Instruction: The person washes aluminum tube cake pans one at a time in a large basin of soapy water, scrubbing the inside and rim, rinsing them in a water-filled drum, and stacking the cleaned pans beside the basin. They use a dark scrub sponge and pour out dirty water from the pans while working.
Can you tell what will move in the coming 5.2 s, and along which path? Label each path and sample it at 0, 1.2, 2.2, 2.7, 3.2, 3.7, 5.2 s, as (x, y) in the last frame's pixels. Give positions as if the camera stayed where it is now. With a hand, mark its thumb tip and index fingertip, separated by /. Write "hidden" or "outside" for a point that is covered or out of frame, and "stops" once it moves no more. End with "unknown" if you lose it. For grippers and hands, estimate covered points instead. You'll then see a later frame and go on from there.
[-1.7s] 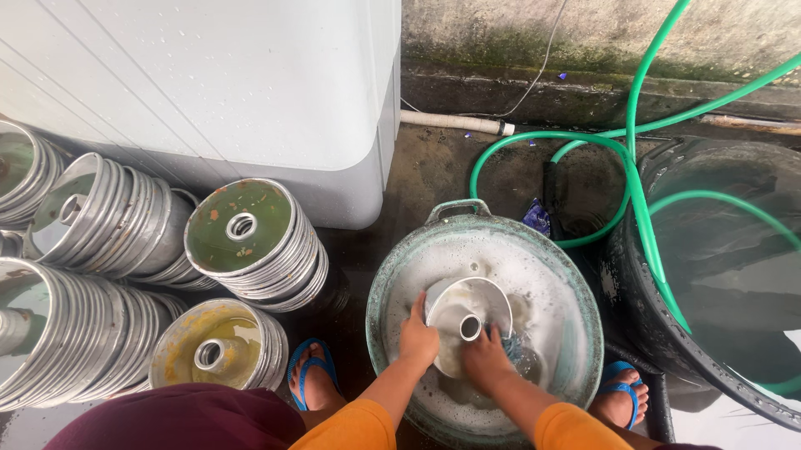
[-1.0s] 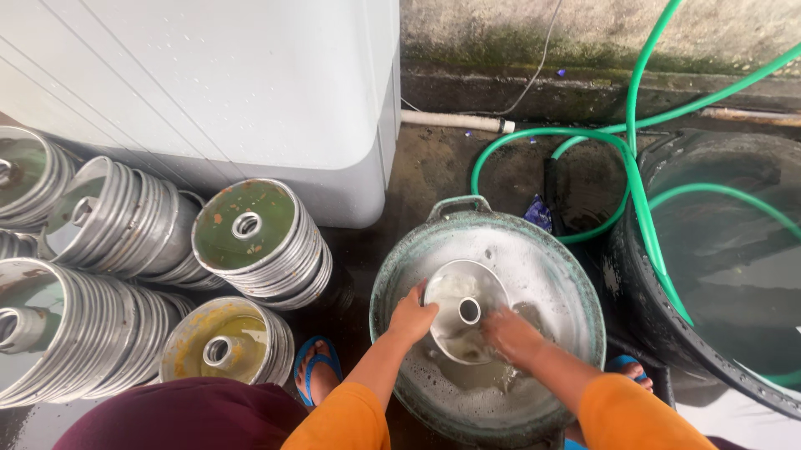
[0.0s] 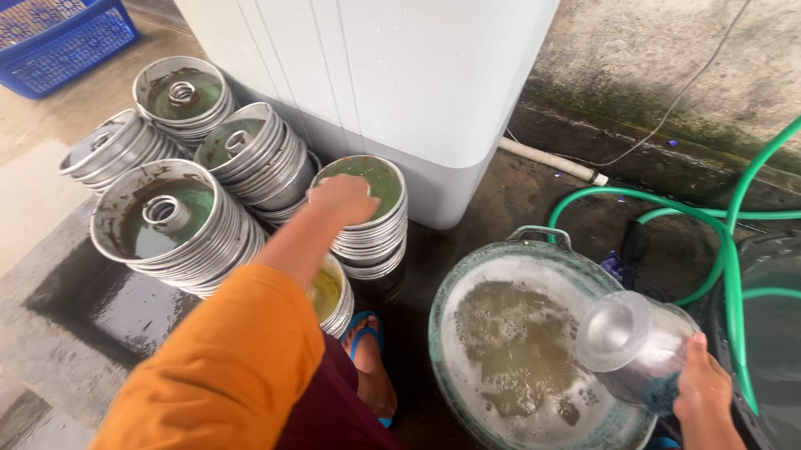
aluminum tube cake pan: (636, 347) outside stops
aluminum tube cake pan: (320, 290) (320, 290) (260, 258) (268, 250) (482, 209) (528, 311) (516, 338)
dark teal scrub sponge: (662, 392) (691, 337) (611, 343) (599, 354) (590, 390) (517, 413) (502, 378)
left hand: (374, 202)/(362, 197) (267, 319)/(256, 306) (258, 272)/(210, 226) (263, 293)/(253, 205) (444, 246)/(434, 161) (493, 326)/(497, 271) (482, 321)/(474, 310)
right hand: (701, 329)/(685, 337) (683, 317)/(694, 325) (610, 316)/(609, 320) (597, 325)/(599, 329) (556, 405)/(559, 388) (517, 407)/(510, 392) (505, 394)/(506, 382)

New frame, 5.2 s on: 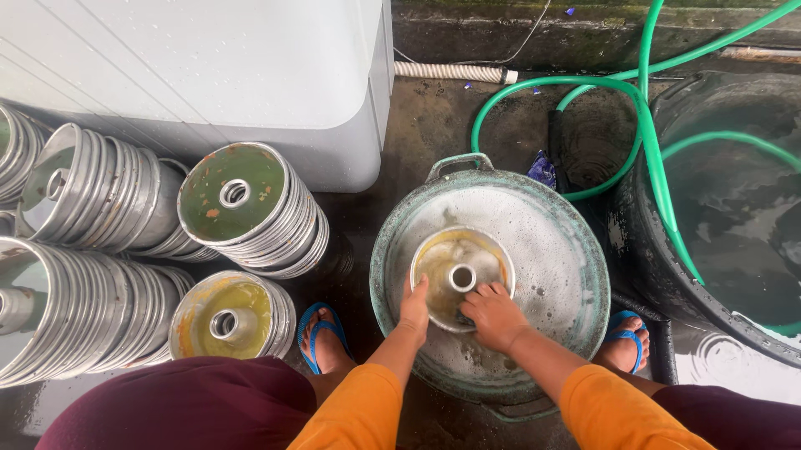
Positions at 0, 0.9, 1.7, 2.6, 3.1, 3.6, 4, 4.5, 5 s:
aluminum tube cake pan: (462, 278) (462, 282) (454, 288) (457, 291) (459, 305) (466, 292) (455, 279) (442, 279) (453, 300)
dark teal scrub sponge: (467, 312) hidden hidden hidden hidden hidden (469, 294) (527, 327) (506, 297)
left hand: (428, 270)/(420, 258) (423, 267)/(418, 253) (433, 279)/(409, 258) (437, 276)/(410, 258) (437, 282)/(426, 265) (454, 278)/(440, 245) (448, 272)/(426, 239) (431, 268)/(408, 241) (445, 280)/(428, 256)
right hand: (473, 326)/(472, 315) (457, 328)/(446, 317) (427, 327)/(425, 307) (458, 329)/(451, 319) (456, 349)/(460, 338) (494, 329)/(481, 313) (479, 289)/(469, 273) (510, 305)/(517, 286) (441, 316)/(433, 301)

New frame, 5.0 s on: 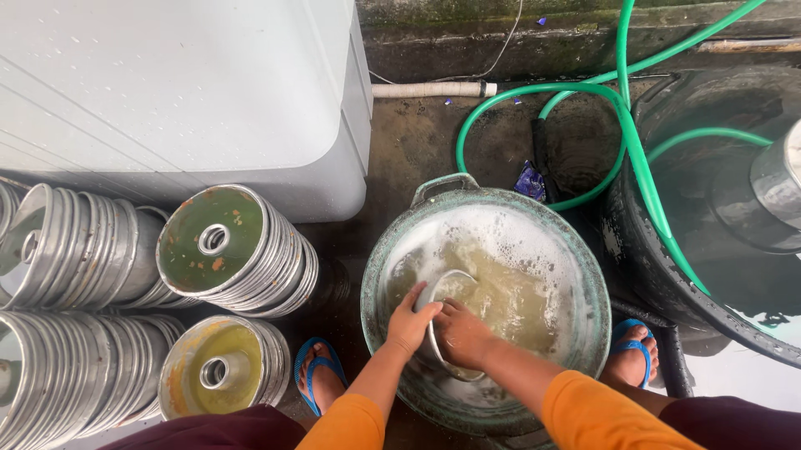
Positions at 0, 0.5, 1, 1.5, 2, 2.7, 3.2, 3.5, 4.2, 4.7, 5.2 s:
aluminum tube cake pan: (451, 321) (461, 297) (457, 290) (450, 269) (429, 253) (444, 270) (453, 274) (440, 256) (452, 261) (441, 294) (448, 315)
dark teal scrub sponge: (505, 315) (478, 285) (449, 252) (434, 227) (428, 289) (450, 309) (446, 299) (419, 285) (423, 302) hidden hidden
left hand: (439, 304)/(422, 279) (441, 285)/(423, 257) (438, 291)/(420, 247) (419, 278)/(406, 227) (411, 269)/(380, 220) (410, 264)/(398, 224) (434, 273)/(413, 231) (403, 260)/(387, 222) (414, 268)/(395, 230) (429, 287)/(391, 267) (434, 297)/(408, 282)
right hand: (439, 340)/(429, 325) (441, 325)/(429, 315) (442, 255)/(439, 244) (430, 270)/(427, 256) (435, 283)/(420, 278) (463, 308)/(449, 300) (448, 306)/(443, 295) (427, 302)/(418, 282) (415, 296)/(403, 287) (436, 347)/(430, 326) (465, 359)/(449, 348)

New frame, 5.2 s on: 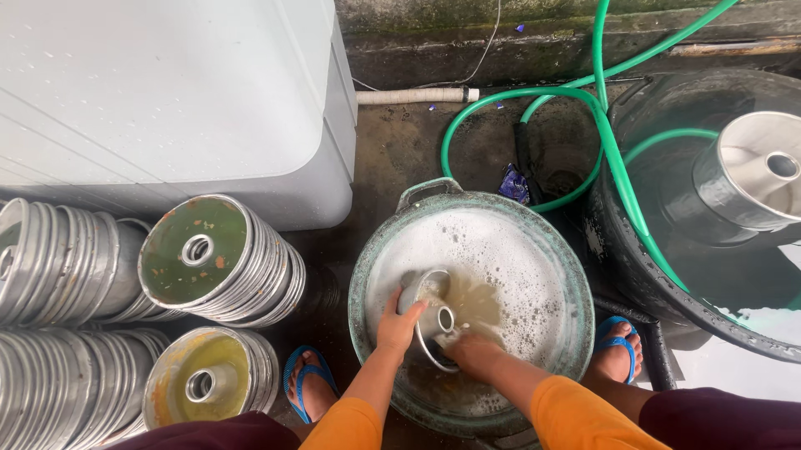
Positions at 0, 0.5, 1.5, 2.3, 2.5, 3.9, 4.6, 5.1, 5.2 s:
aluminum tube cake pan: (436, 318) (427, 315) (436, 307) (436, 310) (451, 316) (451, 299) (455, 299) (461, 291) (463, 296)
dark teal scrub sponge: hidden hidden hidden (432, 341) (430, 279) hidden hidden hidden (466, 250)
left hand: (421, 300)/(396, 286) (413, 301)/(386, 289) (424, 293)/(395, 274) (414, 292)/(401, 266) (416, 294)/(414, 274) (442, 287)/(416, 259) (442, 293)/(423, 250) (462, 320)/(448, 257) (451, 303)/(432, 250)
right hand: (453, 361)/(438, 351) (423, 372)/(413, 356) (401, 335)/(397, 332) (455, 361)/(428, 339) (458, 304)/(430, 287) (437, 315)/(425, 298) (440, 303)/(429, 278) (464, 259)/(451, 263) (453, 262)/(448, 257)

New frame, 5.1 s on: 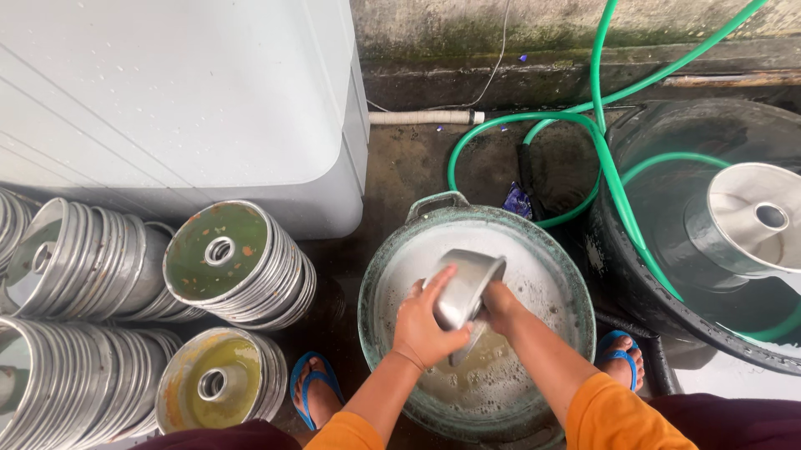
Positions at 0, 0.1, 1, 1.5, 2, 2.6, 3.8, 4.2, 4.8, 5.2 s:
aluminum tube cake pan: (466, 297) (467, 302) (458, 281) (432, 272) (439, 300) (461, 337) (454, 291) (444, 294) (442, 280) (473, 290)
dark teal scrub sponge: hidden (471, 262) (473, 279) (474, 288) (505, 318) (455, 301) hidden hidden (476, 272) (483, 235)
left hand: (466, 325)/(454, 264) (456, 309)/(438, 258) (466, 316)/(449, 253) (438, 304)/(402, 251) (411, 320)/(395, 298) (419, 334)/(418, 316) (399, 279)/(419, 291) (388, 265)/(402, 270) (432, 271)/(436, 260) (460, 271)/(459, 277)
right hand: (468, 270)/(455, 275) (458, 273)/(453, 268) (462, 261)/(442, 267) (493, 277)/(485, 290) (499, 311)/(502, 298) (475, 323)/(467, 311) (494, 262)/(481, 270) (509, 303)/(520, 308) (480, 262)/(476, 251) (487, 232)/(480, 227)

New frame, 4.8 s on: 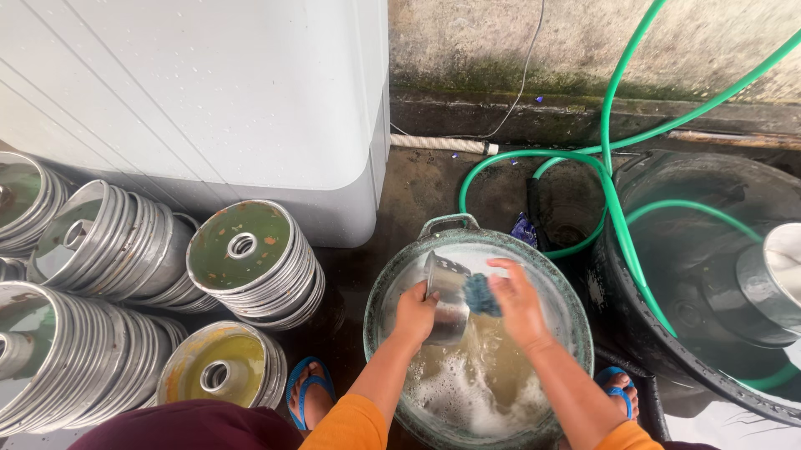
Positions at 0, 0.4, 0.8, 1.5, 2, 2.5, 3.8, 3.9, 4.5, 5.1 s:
aluminum tube cake pan: (448, 299) (478, 310) (497, 314) (496, 336) (476, 270) (461, 288) (484, 262) (509, 267) (726, 282) (682, 291)
dark teal scrub sponge: (482, 294) (490, 260) (524, 256) (487, 297) (490, 286) (492, 275) hidden hidden hidden hidden
left hand: (439, 289)/(444, 278) (467, 291)/(465, 296) (485, 296)/(487, 294) (499, 316)/(492, 317) (426, 255)/(441, 250) (423, 255)/(435, 254) (468, 322)/(483, 321) (492, 327)/(508, 322) (605, 338)/(616, 297) (650, 263)/(645, 225)
right hand: (486, 285)/(483, 274) (495, 256)/(489, 251) (516, 233)/(511, 249) (479, 267)/(491, 273) (522, 273)/(509, 263) (498, 269)/(494, 258) (524, 279)/(533, 258) (544, 295)/(544, 265) (794, 296)/outside (695, 323)/(695, 329)

